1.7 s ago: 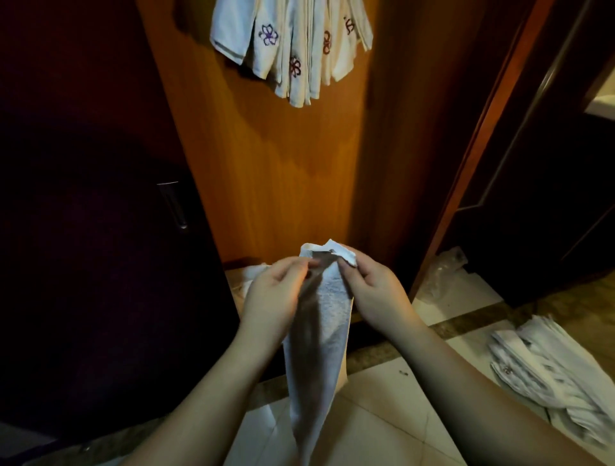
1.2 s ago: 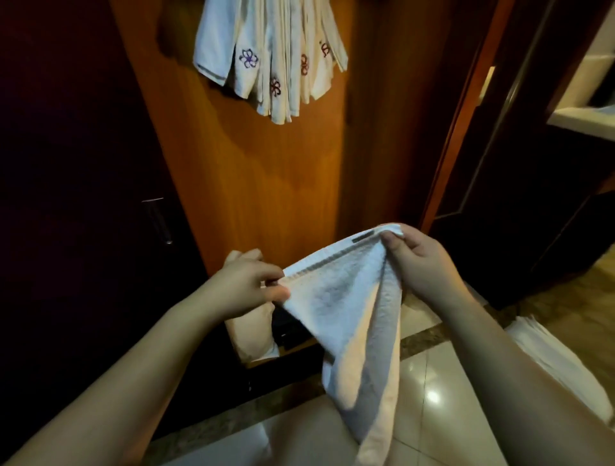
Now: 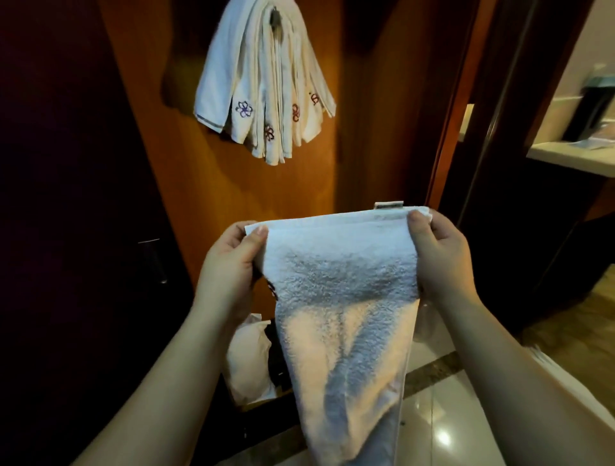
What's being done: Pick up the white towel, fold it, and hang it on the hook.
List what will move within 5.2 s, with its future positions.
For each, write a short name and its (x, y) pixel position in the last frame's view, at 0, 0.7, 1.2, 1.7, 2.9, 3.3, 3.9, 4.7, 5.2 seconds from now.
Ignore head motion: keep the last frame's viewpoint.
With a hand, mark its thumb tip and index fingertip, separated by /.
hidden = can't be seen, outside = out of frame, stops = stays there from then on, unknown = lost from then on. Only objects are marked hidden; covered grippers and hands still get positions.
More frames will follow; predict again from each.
white towel with red flower: (344, 322) (332, 333) (336, 338) (314, 354) (325, 371) (306, 309) (306, 349) (336, 310) (298, 297)
left hand: (263, 227)/(268, 229) (250, 229)/(255, 233) (245, 235)/(260, 241) (254, 265)/(262, 272) (289, 332)/(301, 326) (304, 329)/(329, 310) (252, 287)/(268, 278) (331, 275)/(341, 265) (289, 208)/(286, 211)
right hand: (415, 207)/(397, 209) (423, 208)/(396, 216) (384, 272)/(360, 257) (362, 283)/(347, 275) (339, 319)/(324, 316) (349, 300)/(302, 297) (335, 265)/(316, 273) (365, 209)/(320, 230) (316, 291)/(320, 271)

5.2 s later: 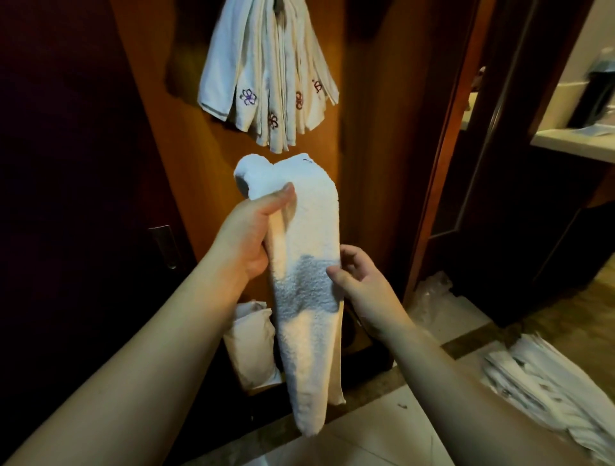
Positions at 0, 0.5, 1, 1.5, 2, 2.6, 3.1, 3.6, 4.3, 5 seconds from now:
white towel with red flower: (306, 274) (314, 270) (332, 276) (345, 184) (332, 71) (338, 77) (332, 48) outside outside outside
left hand: (297, 188)/(292, 193) (295, 174)/(288, 179) (297, 188)/(296, 198) (285, 191)/(299, 204) (328, 173)/(354, 160) (280, 114)/(293, 100) (264, 61)/(266, 70) outside outside outside
right hand: (323, 268)/(326, 250) (337, 239)/(334, 225) (351, 281)/(322, 280) (364, 170)/(339, 163) (332, 66)/(335, 73) (383, 69)/(383, 81) (399, 52)/(402, 59) outside/(350, 8) outside outside

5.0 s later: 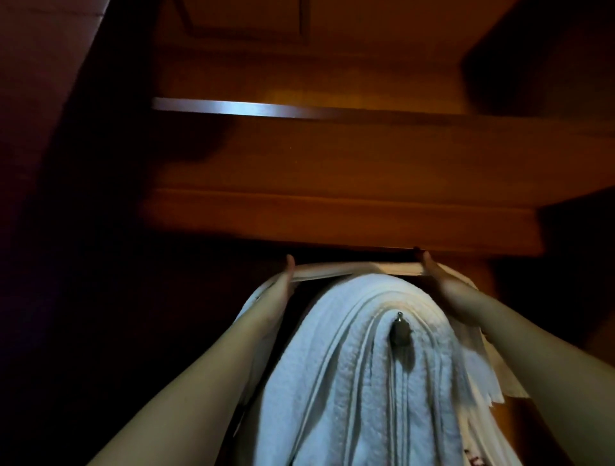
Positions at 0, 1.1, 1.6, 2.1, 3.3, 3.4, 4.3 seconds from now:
white towel with red flower: (356, 268) (356, 280) (368, 274) stops
left hand: (294, 256)/(306, 274) (290, 355)/(309, 368) unknown
right hand: (420, 254)/(414, 278) (435, 341)/(429, 357) unknown

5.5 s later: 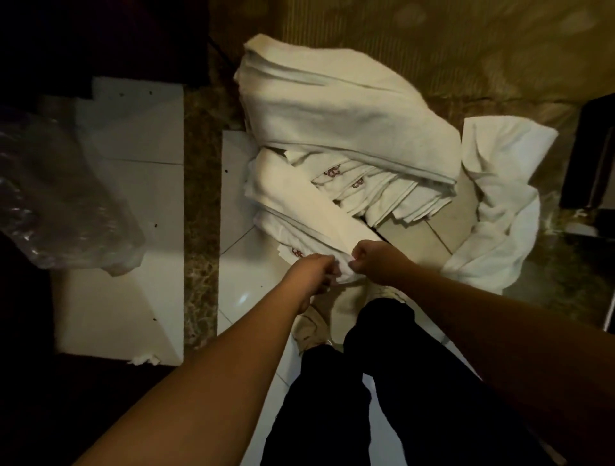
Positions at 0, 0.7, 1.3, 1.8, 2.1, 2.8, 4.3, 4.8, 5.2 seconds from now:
white towel with purple flower: (312, 211) (328, 259) hidden hidden hidden hidden hidden hidden hidden
left hand: (332, 260)/(338, 268) (309, 325)/(306, 275) unknown
right hand: (352, 263)/(355, 259) (343, 266)/(342, 280) unknown

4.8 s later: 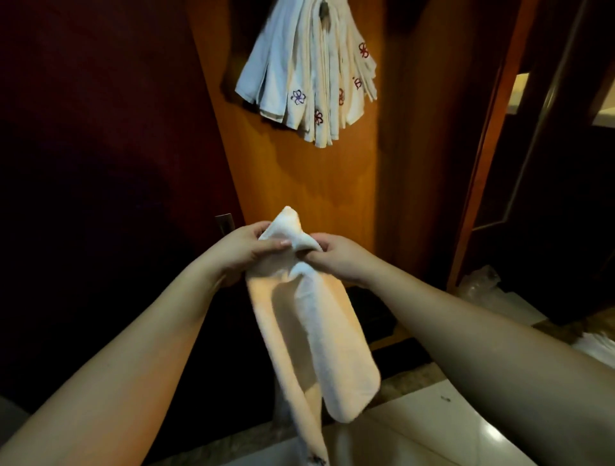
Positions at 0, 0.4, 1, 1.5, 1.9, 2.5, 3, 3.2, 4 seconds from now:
white towel with purple flower: (312, 331) (349, 323) (344, 298) (366, 310) (393, 328) (373, 323) (353, 335) (343, 332) (364, 296)
left hand: (291, 244)/(291, 235) (300, 200)/(306, 209) (284, 187)/(283, 196) (323, 203)/(329, 211) (349, 200)/(374, 213) (371, 233)/(377, 236) (327, 240)/(334, 237) (296, 247)/(315, 235) (294, 225)/(309, 216)
right hand: (301, 256)/(294, 252) (356, 276)/(365, 267) (446, 253)/(461, 258) (393, 234)/(370, 231) (358, 209)/(363, 218) (357, 214)/(368, 224) (405, 280)/(414, 278) (409, 251)/(420, 246) (437, 195)/(435, 196)

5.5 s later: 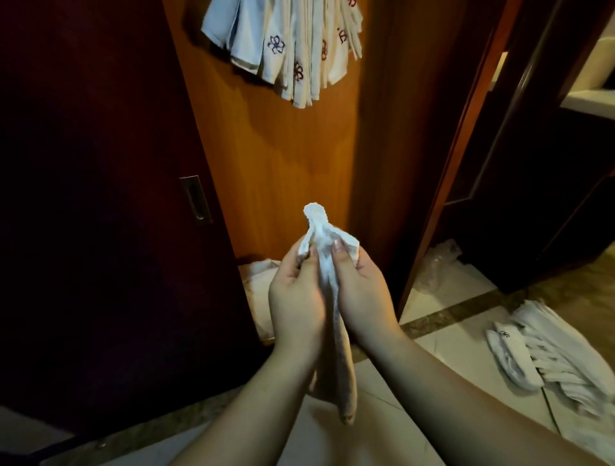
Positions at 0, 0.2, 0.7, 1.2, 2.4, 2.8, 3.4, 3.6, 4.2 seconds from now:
white towel with purple flower: (332, 298) (332, 303) (341, 307) (359, 282) (345, 262) (358, 257) (366, 253) (388, 242) (391, 181)
left hand: (312, 250)/(320, 233) (305, 243)/(314, 228) (330, 231)/(352, 223) (315, 215)/(326, 209) (326, 166)/(334, 173) (328, 145)/(335, 149) (349, 163)/(352, 180) (329, 154)/(354, 195) (346, 205)/(355, 202)
right hand: (336, 243)/(321, 233) (358, 228)/(339, 228) (352, 234)/(321, 240) (383, 185)/(352, 195) (387, 228)/(334, 244) (388, 276)/(352, 280) (384, 248)/(359, 256) (407, 178)/(370, 189) (440, 111)/(418, 134)

